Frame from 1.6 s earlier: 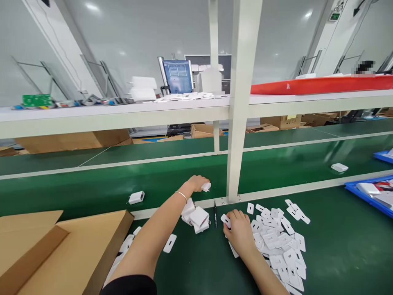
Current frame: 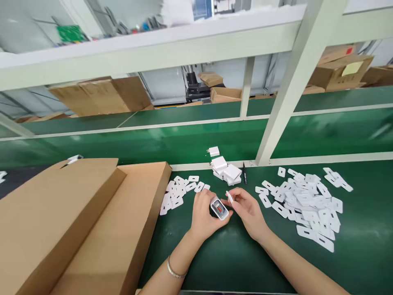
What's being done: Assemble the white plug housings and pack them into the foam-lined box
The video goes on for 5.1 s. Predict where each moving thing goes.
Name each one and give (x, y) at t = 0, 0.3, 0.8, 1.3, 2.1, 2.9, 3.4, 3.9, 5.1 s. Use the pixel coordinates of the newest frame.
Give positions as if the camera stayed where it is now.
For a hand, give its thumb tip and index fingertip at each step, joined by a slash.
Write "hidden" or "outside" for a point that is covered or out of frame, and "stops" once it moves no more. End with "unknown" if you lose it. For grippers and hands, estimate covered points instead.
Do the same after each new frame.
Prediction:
white plug housing: (219, 209) (220, 210) (218, 210) (221, 206) (219, 201) (225, 200) (222, 199) (223, 202) (223, 206)
white plug housing: (75, 158) (75, 158) (75, 158) (75, 158) (75, 158) (75, 158) (75, 158) (75, 158) (201, 153)
white slotted end cap: (230, 197) (227, 200) (227, 200) (222, 206) (219, 205) (224, 204) (223, 209) (224, 210) hidden
left hand: (227, 208)/(217, 201) (226, 207)/(222, 197) (227, 208)/(220, 201) (228, 207)/(220, 203) (214, 202)/(223, 195) (218, 199)/(228, 198) (219, 204)/(228, 201) (219, 203)/(227, 200) (204, 156)/(202, 148)
right hand: (231, 202)/(226, 199) (229, 203)/(225, 202) (229, 203)/(225, 203) (224, 209)/(222, 204) (224, 199)/(218, 197) (224, 201)/(226, 196) (223, 206)/(222, 194) (225, 204)/(225, 199) (254, 194)/(253, 190)

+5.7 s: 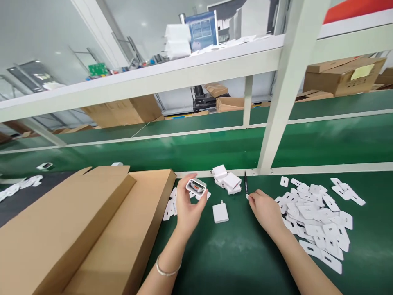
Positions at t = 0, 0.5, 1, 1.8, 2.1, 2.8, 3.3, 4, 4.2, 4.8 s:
white plug housing: (196, 187) (206, 204) (209, 210) (220, 204) (221, 205) (223, 207) (222, 206) (221, 207) (221, 207) (232, 202)
white slotted end cap: (248, 197) (235, 198) (233, 201) (225, 211) (223, 212) (224, 216) (223, 216) (222, 215) (221, 217) (231, 211)
left hand: (204, 190)/(194, 177) (220, 208)/(213, 194) (229, 225)/(215, 204) (221, 213)/(226, 197) (218, 211)/(225, 200) (219, 209)/(229, 203) (215, 209)/(227, 203) (215, 208)/(225, 205) (212, 210)/(224, 205) (206, 198)/(208, 195)
right hand: (251, 196)/(251, 204) (238, 198)/(234, 191) (235, 198)/(235, 199) (226, 206)/(229, 202) (225, 206)/(225, 205) (225, 210)/(227, 206) (223, 214)/(225, 204) (219, 217)/(223, 208) (219, 217)/(223, 203) (230, 211)/(232, 195)

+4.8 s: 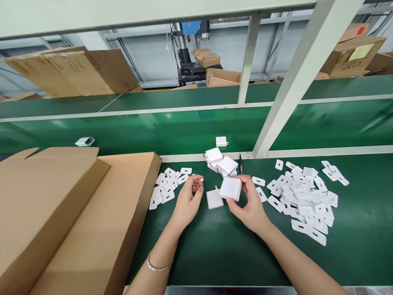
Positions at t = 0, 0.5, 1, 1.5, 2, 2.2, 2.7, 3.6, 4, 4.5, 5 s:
white plug housing: (231, 188) (215, 195) (213, 197) stops
white plug housing: (214, 155) (214, 155) (214, 155) (215, 156) (209, 166) (211, 176) (225, 191) (232, 199) (238, 190) (246, 188) (256, 182)
white plug housing: (85, 142) (85, 142) (85, 142) (85, 142) (85, 142) (85, 142) (85, 142) (85, 142) (85, 142) (214, 136) (222, 193)
white slotted end cap: (259, 181) (259, 181) (258, 182) (257, 182) (254, 179) (253, 178) (236, 196) (232, 206) (237, 198) (248, 194) (260, 186)
left hand: (201, 183)/(203, 179) (203, 184)/(209, 181) (205, 184)/(209, 192) (217, 162)/(217, 148) (216, 170)/(206, 157) (219, 179)/(206, 165) (223, 192)/(224, 180) (225, 201)/(233, 189) (204, 158)/(209, 153) (208, 140)/(208, 132) (212, 197)/(215, 180)
right hand: (228, 197)/(231, 181) (219, 202)/(210, 191) (256, 180)/(257, 175) (251, 182)/(256, 179) (258, 174)/(254, 178) (258, 178)/(253, 178) (239, 187)/(240, 190) (233, 197)/(225, 194) (235, 194)/(234, 190) (243, 192)/(240, 189) (260, 179)/(250, 184)

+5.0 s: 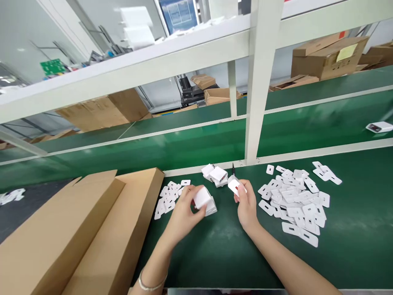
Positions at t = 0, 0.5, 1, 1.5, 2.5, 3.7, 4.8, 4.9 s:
white plug housing: (236, 186) (212, 203) (205, 204) (202, 204) (200, 204) (196, 199) (192, 202) (192, 202)
white plug housing: (201, 197) (180, 204) (172, 197) (171, 197) (164, 199) (161, 192) (155, 189) (156, 191)
white slotted end cap: (237, 189) (217, 210) (214, 216) hidden hidden hidden hidden hidden
left hand: (203, 203)/(205, 188) (211, 205)/(221, 191) (202, 216)/(218, 198) (202, 216)/(213, 200) (201, 218)/(211, 205) (182, 192)/(193, 184) (183, 188)/(179, 182) (189, 191)/(182, 184)
right hand: (240, 183)/(236, 189) (215, 208)/(219, 196) (219, 211)/(216, 201) (207, 216)/(212, 199) (204, 220)/(211, 197) (210, 207)/(202, 192) (251, 204)/(249, 199) (247, 200)/(248, 197)

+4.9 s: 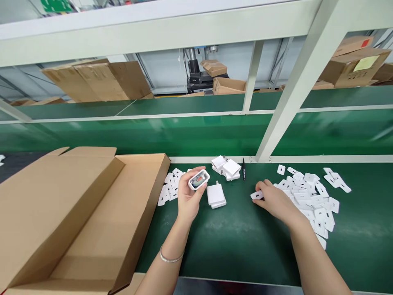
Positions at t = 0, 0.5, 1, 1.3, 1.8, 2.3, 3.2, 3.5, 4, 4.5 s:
white plug housing: (198, 179) (207, 186) (208, 188) (212, 189) (217, 190) (223, 195) (224, 195) (225, 195) (225, 193) (228, 197)
white slotted end cap: (257, 195) (253, 191) (251, 193) (250, 187) (240, 190) (227, 198) (225, 200) (226, 199) (225, 201) (228, 207)
left hand: (206, 182)/(197, 174) (212, 188)/(209, 179) (210, 189)/(210, 181) (210, 192)/(214, 185) (215, 192)/(219, 181) (225, 201)/(231, 186) (219, 197)/(230, 187) (214, 199)/(229, 185) (220, 200)/(228, 187) (219, 205)/(232, 195)
right hand: (257, 197)/(258, 194) (255, 191)/(255, 192) (250, 194)/(253, 194) (252, 185)/(251, 191) (241, 189)/(238, 184) (230, 197)/(235, 192) (233, 195)/(232, 197) (235, 193)/(235, 197) (230, 196)/(232, 183) (228, 205)/(228, 192)

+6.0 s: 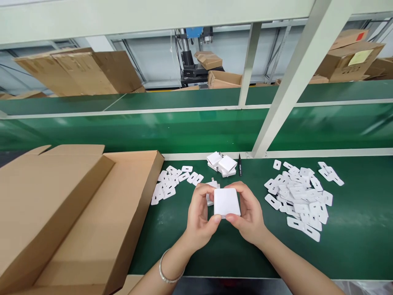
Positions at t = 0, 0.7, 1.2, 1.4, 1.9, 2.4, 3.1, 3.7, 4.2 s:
white plug housing: hidden hidden hidden hidden (210, 202) (210, 202) (212, 193) (209, 198) (210, 207)
white plug housing: hidden hidden hidden hidden (209, 199) (210, 199) (211, 198) (212, 207) (216, 214)
white plug housing: (212, 189) (212, 189) (212, 189) (212, 189) (212, 189) (211, 197) (210, 204) (216, 217) (220, 219)
white plug housing: (227, 202) (228, 198) (226, 204) (227, 205) (227, 193) (205, 186) (211, 212) (221, 229) (225, 225)
left hand: (220, 214)/(216, 194) (220, 211)/(220, 185) (216, 221)/(217, 188) (220, 223)/(217, 191) (191, 202)/(212, 180) (203, 187)/(208, 179) (211, 215)/(208, 192) (215, 232)/(203, 197) (203, 215)/(214, 188)
right hand: (225, 214)/(225, 194) (222, 213)/(226, 188) (222, 218)/(224, 191) (227, 220)/(224, 194) (219, 204)/(225, 182) (215, 195)/(200, 186) (217, 214)/(214, 189) (235, 223)/(225, 192) (222, 228)/(218, 203)

